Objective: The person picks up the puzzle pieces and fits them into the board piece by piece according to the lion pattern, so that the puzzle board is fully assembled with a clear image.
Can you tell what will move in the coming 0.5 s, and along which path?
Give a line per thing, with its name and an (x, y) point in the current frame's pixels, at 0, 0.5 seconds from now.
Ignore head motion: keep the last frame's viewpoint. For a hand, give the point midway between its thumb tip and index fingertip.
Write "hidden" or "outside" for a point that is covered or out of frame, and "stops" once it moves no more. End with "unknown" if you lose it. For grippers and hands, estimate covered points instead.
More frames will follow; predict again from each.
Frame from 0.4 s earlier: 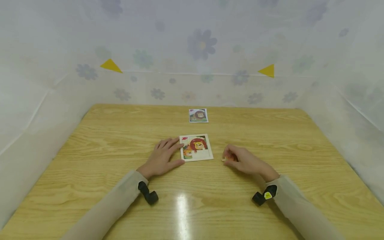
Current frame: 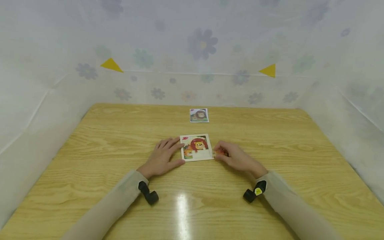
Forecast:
orange and green puzzle piece: (215, 154) (199, 150)
right hand: (216, 154) (201, 150)

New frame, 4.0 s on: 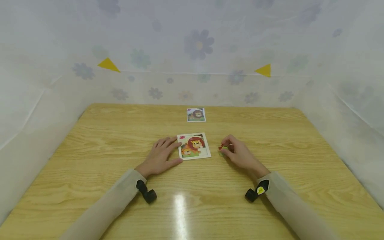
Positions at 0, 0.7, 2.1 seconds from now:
red and green puzzle piece: (223, 150) (205, 150) (202, 151)
right hand: (223, 148) (205, 149) (204, 148)

